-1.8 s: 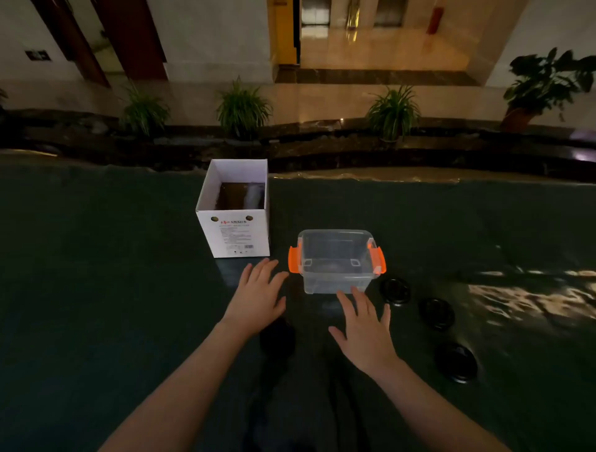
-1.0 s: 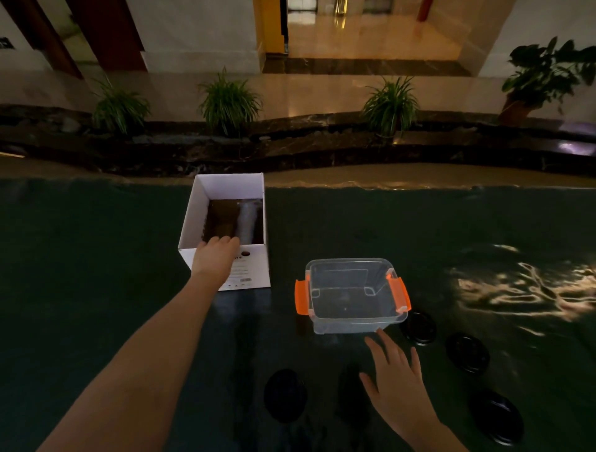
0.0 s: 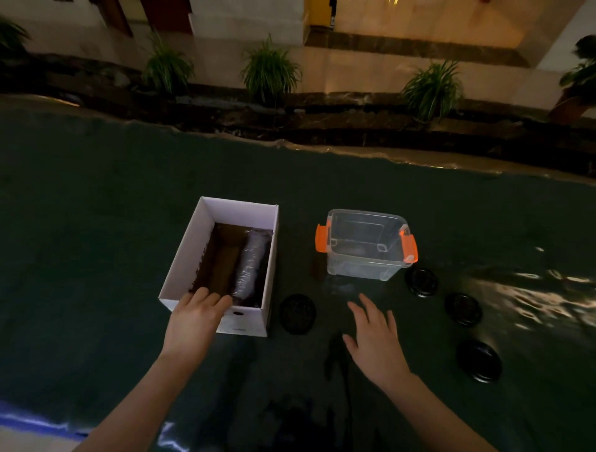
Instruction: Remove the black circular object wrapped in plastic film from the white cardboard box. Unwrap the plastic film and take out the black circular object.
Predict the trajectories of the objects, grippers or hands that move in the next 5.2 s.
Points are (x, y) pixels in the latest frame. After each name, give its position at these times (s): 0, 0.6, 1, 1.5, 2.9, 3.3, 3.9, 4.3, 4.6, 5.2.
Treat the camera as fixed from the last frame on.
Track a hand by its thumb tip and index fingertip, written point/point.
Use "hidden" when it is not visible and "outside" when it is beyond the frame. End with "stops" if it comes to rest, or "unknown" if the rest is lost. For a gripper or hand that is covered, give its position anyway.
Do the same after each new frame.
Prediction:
white cardboard box: (226, 266) (225, 271) (225, 271) (225, 271) (223, 270) (231, 226) (266, 187) stops
clear plastic wrapping bag: (251, 266) (252, 265) (252, 265) (252, 272) (381, 311) (386, 320) (385, 320) (366, 335) (369, 369) (361, 379)
left hand: (201, 336)/(222, 314) (255, 280)/(241, 267) (256, 294)/(230, 267) (266, 290)/(238, 283) (267, 335)/(259, 303) (256, 258)/(266, 242) (278, 213)/(286, 200) (307, 276)/(308, 258) (354, 393)/(355, 359) (368, 407)/(368, 391)
right hand: (343, 332)/(350, 297) (346, 340)/(354, 305) (357, 345)/(364, 311) (347, 345)/(353, 314) (402, 360)/(384, 306) (395, 356)/(389, 307) (386, 343)/(388, 310) (364, 355)/(377, 328) (349, 394)/(384, 365) (371, 392)/(374, 371)

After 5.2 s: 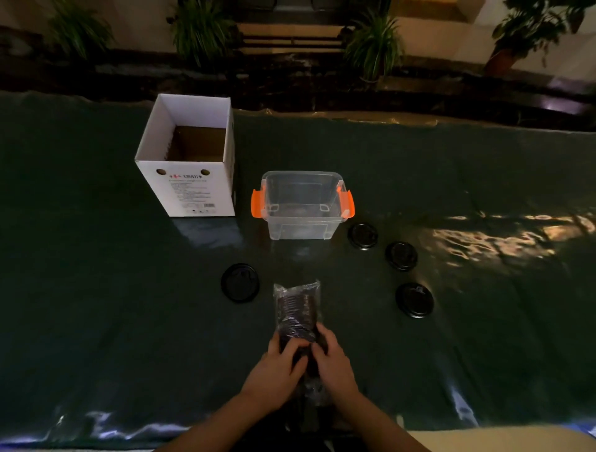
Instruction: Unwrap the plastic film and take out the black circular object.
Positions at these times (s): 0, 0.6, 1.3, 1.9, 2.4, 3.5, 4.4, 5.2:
clear plastic wrapping bag: (300, 334) (308, 345) (294, 341) (286, 345) (282, 343) (297, 351) (295, 353) (294, 354)
stack of black cup lids: hidden (285, 314) (252, 318) (232, 316) (225, 314) (243, 320) (243, 329) (247, 331)
left hand: (307, 358)/(308, 343) (293, 401)/(308, 367) (261, 359)/(254, 320) (245, 354)/(210, 321) (230, 350)/(216, 316) (269, 372)/(225, 330) (280, 379)/(257, 333) (272, 383)/(247, 331)
right hand: (310, 344)/(315, 324) (341, 349)/(339, 342) (345, 353)/(329, 343) (347, 351)/(331, 341) (347, 352)/(330, 341) (371, 342)/(369, 332) (323, 350)/(322, 339) (317, 340)/(318, 313)

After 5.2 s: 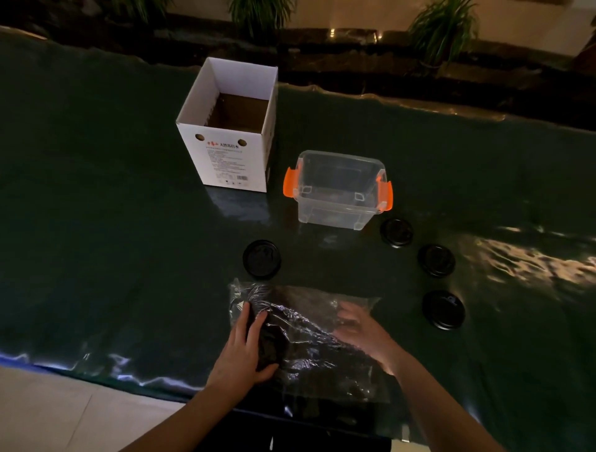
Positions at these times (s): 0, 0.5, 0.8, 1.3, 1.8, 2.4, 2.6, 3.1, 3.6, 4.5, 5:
stack of black cup lids: (263, 308) (264, 308) (269, 305) (280, 307) (281, 306) (278, 303) (281, 303) (278, 304) (283, 300) (295, 316) (300, 326)
left hand: (279, 364)/(262, 309) (279, 364)/(258, 308) (279, 365)/(258, 308) (278, 361)/(258, 305) (276, 367)/(260, 311) (273, 370)/(258, 317) (274, 367)/(259, 312) (275, 368)/(260, 316) (276, 364)/(258, 311) (276, 364)/(268, 309) (277, 375)/(268, 322)
right hand: (332, 332)/(337, 305) (337, 327)/(331, 314) (292, 335)/(291, 293) (276, 329)/(284, 299) (280, 324)/(284, 293) (276, 323)/(279, 286) (276, 319)/(274, 283) (277, 327)/(268, 303) (277, 314)/(271, 290) (297, 324)/(295, 298) (294, 339)/(293, 307)

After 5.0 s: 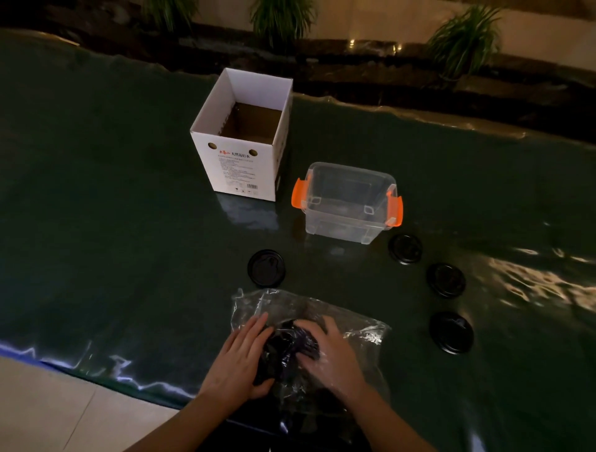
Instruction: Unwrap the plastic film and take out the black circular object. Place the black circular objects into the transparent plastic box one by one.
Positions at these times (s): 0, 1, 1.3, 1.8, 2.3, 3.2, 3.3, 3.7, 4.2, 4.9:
stack of black cup lids: (300, 341) (390, 262) (347, 196) (321, 201) (325, 207) stops
stack of black cup lids: (269, 363) (278, 353) (278, 353) (278, 353) (278, 353) (278, 353) (278, 353) (278, 353) (272, 356) (269, 337)
left hand: (274, 390)/(268, 334) (290, 310)/(286, 277) (307, 231)/(317, 201) (304, 222)/(315, 199) (315, 225)/(331, 192) (323, 230)/(339, 202) (323, 230)/(340, 201) (320, 231)/(324, 205) (228, 367)/(227, 368) (266, 374)/(243, 345)
right hand: (293, 354)/(294, 321) (384, 274)/(398, 240) (336, 197)/(350, 171) (313, 196)/(324, 185) (330, 201)/(330, 203) (398, 256)/(393, 245) (405, 305)/(395, 295) (342, 349)/(334, 340) (282, 365)/(285, 327) (274, 358)/(281, 335)

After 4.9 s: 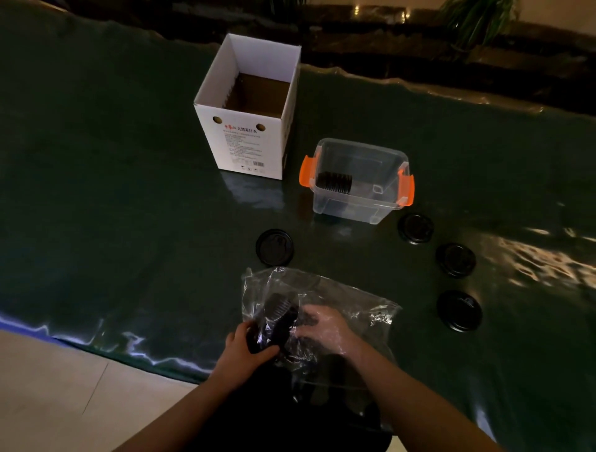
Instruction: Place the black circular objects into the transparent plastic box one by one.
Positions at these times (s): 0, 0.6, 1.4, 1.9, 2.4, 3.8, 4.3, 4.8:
stack of black cup lids: (278, 315) (280, 319) (285, 317) (278, 319) (277, 321) (431, 268) (379, 172) (357, 188)
stack of black cup lids: (260, 341) (260, 339) (258, 337) (259, 336) (258, 336) (282, 355) stops
left hand: (278, 351)/(253, 323) (277, 353)/(254, 325) (281, 352)/(258, 327) (275, 347)/(255, 326) (273, 347)/(256, 327) (305, 246)/(303, 220) (346, 202)/(358, 178) (338, 202)/(343, 185)
right hand: (285, 336)/(292, 314) (290, 330)/(272, 316) (285, 331)/(276, 313) (283, 346)/(267, 312) (280, 349)/(266, 314) (424, 271)/(430, 240) (371, 174)/(388, 148) (355, 175)/(357, 178)

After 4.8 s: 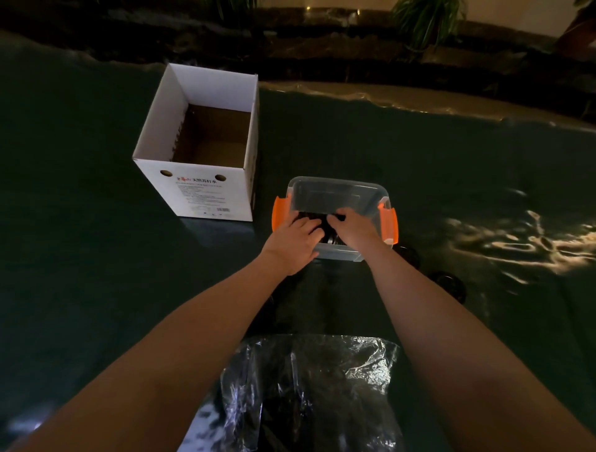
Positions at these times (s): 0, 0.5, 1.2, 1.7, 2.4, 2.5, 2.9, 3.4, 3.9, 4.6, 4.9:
stack of black cup lids: (282, 419) (282, 419) (282, 419) (282, 419) (282, 419) (282, 419) (282, 419) (282, 419) (282, 419) (259, 400) (291, 388)
left hand: (319, 251)/(322, 229) (320, 250)/(332, 226) (324, 252)/(328, 222) (320, 251)/(324, 221) (309, 250)/(324, 229) (311, 251)/(324, 227) (283, 272)/(285, 241) (245, 380)/(233, 352) (216, 437)/(199, 427) (246, 440)/(253, 439) (236, 436)/(237, 438)
right hand: (334, 217)/(336, 218) (331, 230)/(335, 223) (350, 226)/(344, 225) (331, 233)/(332, 224) (325, 244)/(331, 224) (325, 244)/(330, 225) (344, 226)/(352, 215) (401, 387)/(394, 388) outside/(309, 431) unknown

